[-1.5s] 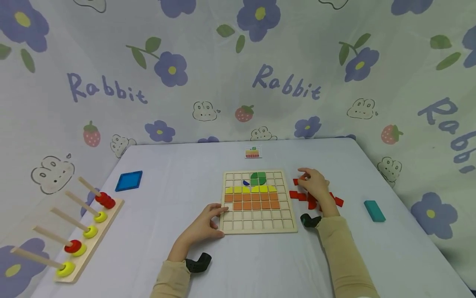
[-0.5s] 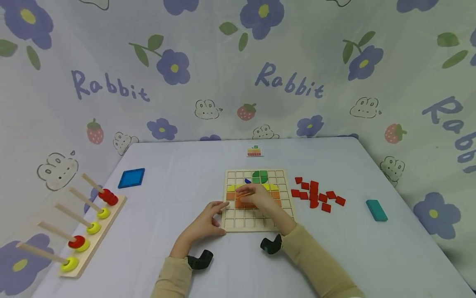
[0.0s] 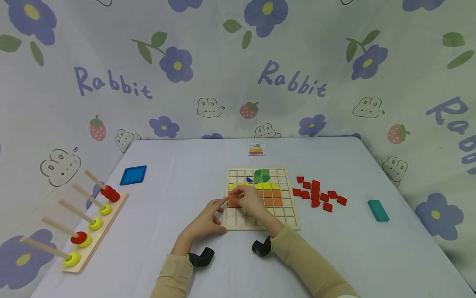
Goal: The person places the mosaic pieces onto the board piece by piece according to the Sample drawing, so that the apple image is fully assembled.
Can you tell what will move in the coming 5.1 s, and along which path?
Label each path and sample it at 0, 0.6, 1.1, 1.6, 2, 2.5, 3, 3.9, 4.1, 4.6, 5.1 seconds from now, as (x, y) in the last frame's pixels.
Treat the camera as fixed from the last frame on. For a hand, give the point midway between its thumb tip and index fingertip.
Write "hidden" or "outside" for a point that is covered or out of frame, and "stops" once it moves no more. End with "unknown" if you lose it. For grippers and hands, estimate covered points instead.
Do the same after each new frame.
red square tile: (306, 185) (306, 185) (306, 185) (306, 185) (306, 185) (306, 185) (307, 184) (245, 195) (233, 206) (230, 211) (230, 212)
right hand: (227, 200) (225, 203) (224, 203) (225, 204) (244, 186) (306, 171) (305, 183) (242, 194) (229, 205) (226, 210) (227, 212)

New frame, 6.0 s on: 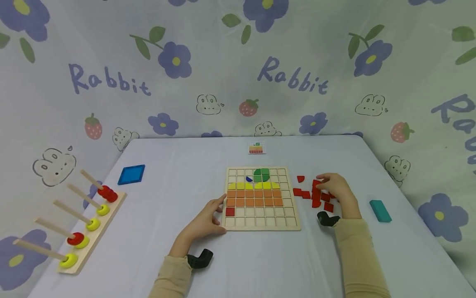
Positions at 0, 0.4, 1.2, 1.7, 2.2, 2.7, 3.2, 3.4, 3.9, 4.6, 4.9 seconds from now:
red square tile: (317, 183) (318, 182) (247, 201) (240, 210) stops
red square tile: (333, 193) (333, 193) (333, 193) (333, 193) (333, 193) (333, 193) (333, 193) (333, 193) (334, 192) (318, 181) (272, 194)
right hand: (315, 182) (314, 184) (243, 200) (235, 210) (235, 212) (263, 192) (322, 176) (336, 181) (332, 191) (315, 182) (272, 194)

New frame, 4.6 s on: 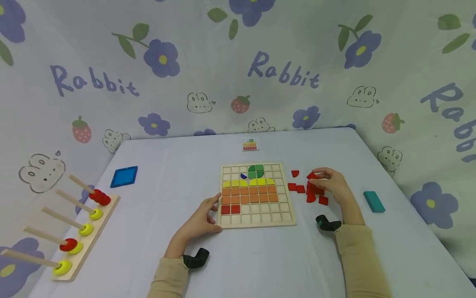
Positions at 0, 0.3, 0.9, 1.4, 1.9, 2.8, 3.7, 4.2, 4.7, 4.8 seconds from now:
red square tile: (312, 176) (266, 191) (245, 209) stops
red square tile: (311, 185) (311, 185) (311, 185) (311, 185) (311, 185) (312, 184) (255, 207) stops
right hand: (308, 177) (266, 191) (242, 210) (249, 202) (305, 173) (308, 185) (251, 207) (250, 208) (291, 181) (300, 179)

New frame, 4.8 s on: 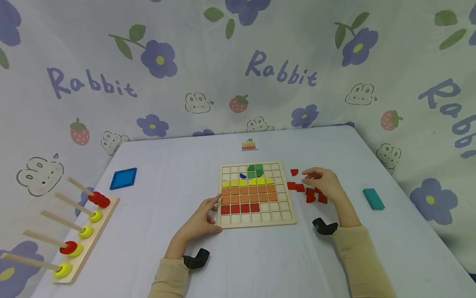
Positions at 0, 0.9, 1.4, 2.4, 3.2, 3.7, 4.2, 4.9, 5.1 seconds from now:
red square tile: (339, 192) (339, 190) (322, 181) (265, 205) stops
red square tile: (319, 189) (319, 189) (319, 189) (319, 189) (319, 189) (319, 189) (320, 189) (280, 192) (276, 200)
right hand: (300, 178) (335, 191) (318, 182) (260, 204) (288, 186) (322, 181) (318, 190) (279, 192) (274, 198)

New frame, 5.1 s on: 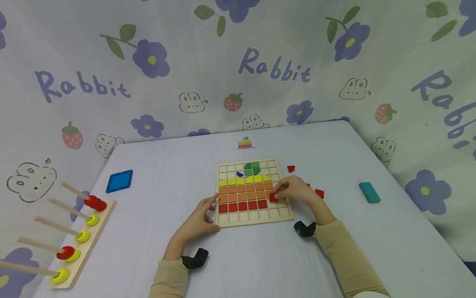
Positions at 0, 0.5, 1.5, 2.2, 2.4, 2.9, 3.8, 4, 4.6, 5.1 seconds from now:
red quarter-circle tile: (291, 168) (291, 168) (291, 168) (291, 169) (292, 169) (255, 177) (220, 210) (221, 214) stops
right hand: (271, 196) (269, 203) (290, 181) (288, 170) (288, 172) (252, 181) (213, 213) (214, 217) (218, 216) (268, 176)

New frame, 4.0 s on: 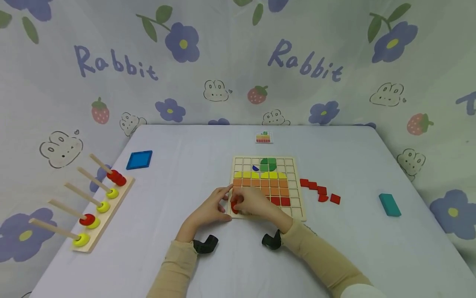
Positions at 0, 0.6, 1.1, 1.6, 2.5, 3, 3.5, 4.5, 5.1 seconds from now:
red square tile: (304, 182) (304, 182) (304, 182) (305, 182) (261, 185) (246, 205) (246, 210) stops
red square tile: (322, 190) (322, 190) (322, 190) (322, 190) (322, 190) (322, 190) (322, 190) (323, 189) (318, 182)
right hand: (228, 207) (232, 207) (286, 174) (305, 182) (259, 184) (242, 205) (242, 209) (320, 188) (316, 181)

